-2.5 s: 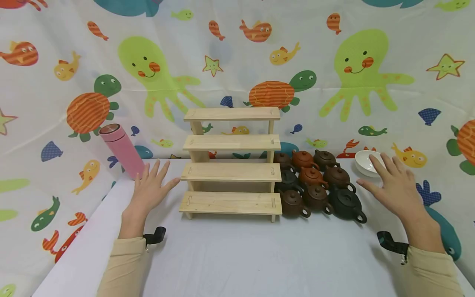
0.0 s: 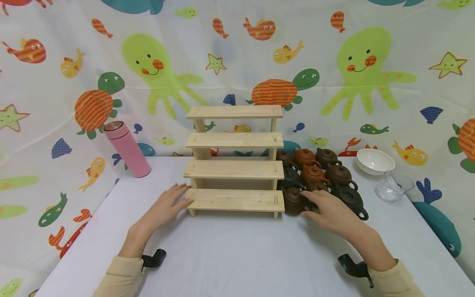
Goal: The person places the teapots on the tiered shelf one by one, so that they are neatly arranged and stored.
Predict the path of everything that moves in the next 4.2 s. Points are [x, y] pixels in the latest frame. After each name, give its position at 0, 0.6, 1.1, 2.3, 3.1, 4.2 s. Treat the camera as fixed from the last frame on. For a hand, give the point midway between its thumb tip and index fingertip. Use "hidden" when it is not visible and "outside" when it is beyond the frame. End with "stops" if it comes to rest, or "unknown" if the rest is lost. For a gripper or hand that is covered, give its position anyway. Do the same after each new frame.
brown clay teapot: [293, 200] [293, 200] [293, 200] [301, 192] [292, 173] [265, 160]
right hand: [299, 204] [301, 205] [303, 213] [313, 204] [303, 182] [276, 168]

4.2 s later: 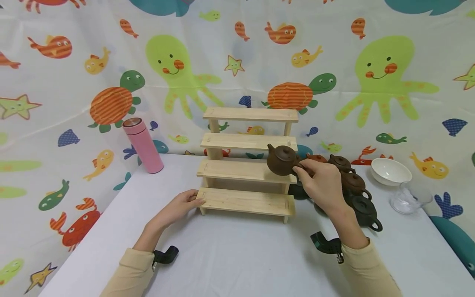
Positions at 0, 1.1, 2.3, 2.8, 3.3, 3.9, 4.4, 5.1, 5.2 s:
brown clay teapot: [282, 161] [245, 128] [228, 104] stops
right hand: [292, 168] [255, 135] [233, 108] [231, 110] [239, 114] [255, 133] [277, 149] [304, 168] [305, 172]

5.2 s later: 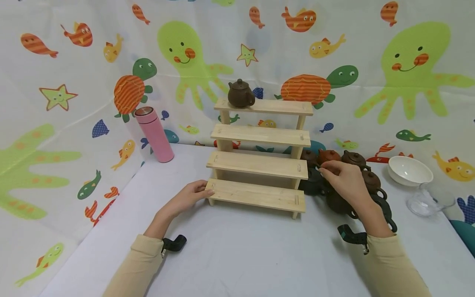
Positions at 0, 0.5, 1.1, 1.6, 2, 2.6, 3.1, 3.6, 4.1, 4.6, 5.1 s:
black clay teapot: [312, 182] [312, 182] [312, 182] [312, 182] [312, 181] [312, 180] [314, 177] [320, 171] [324, 162] [325, 154] [331, 145]
right hand: [317, 168] [317, 184] [317, 188] [319, 191] [319, 194] [320, 190] [320, 188] [328, 177] [335, 169] [339, 158] [345, 151]

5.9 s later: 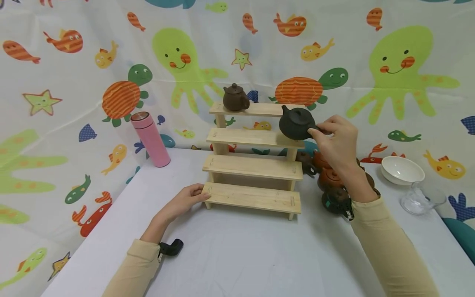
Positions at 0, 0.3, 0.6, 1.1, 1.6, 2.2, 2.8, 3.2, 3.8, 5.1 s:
black clay teapot: [297, 124] [286, 111] [279, 106] [270, 103] [263, 100] stops
right hand: [309, 127] [297, 112] [288, 106] [279, 102] [271, 100] [269, 106] [285, 125] [304, 148] [327, 174] [344, 213]

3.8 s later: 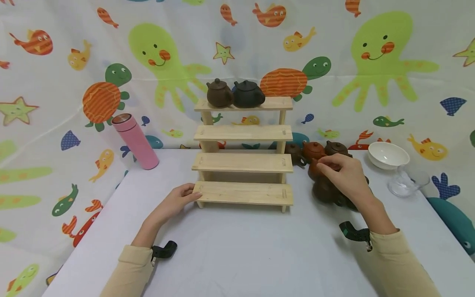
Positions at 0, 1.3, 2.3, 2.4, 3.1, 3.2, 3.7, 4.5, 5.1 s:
brown clay teapot: [325, 191] [325, 190] [317, 190] [316, 188] [312, 171] [312, 170] [297, 158] [263, 147] [246, 137]
right hand: [315, 164] [334, 201] [329, 200] [328, 199] [324, 179] [324, 177] [308, 164] [273, 152] [255, 141]

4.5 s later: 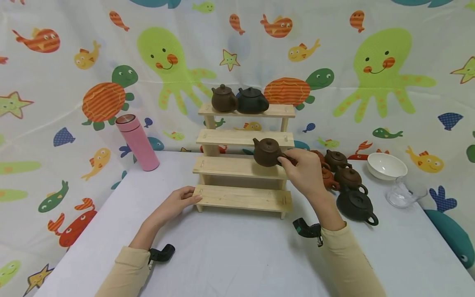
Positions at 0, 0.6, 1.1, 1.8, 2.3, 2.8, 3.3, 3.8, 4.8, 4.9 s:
brown clay teapot: [267, 153] [251, 142] [242, 136] [231, 133] [227, 131] stops
right hand: [276, 157] [258, 147] [248, 141] [237, 140] [232, 138] [232, 139] [233, 138] [241, 143] [274, 156] [278, 157]

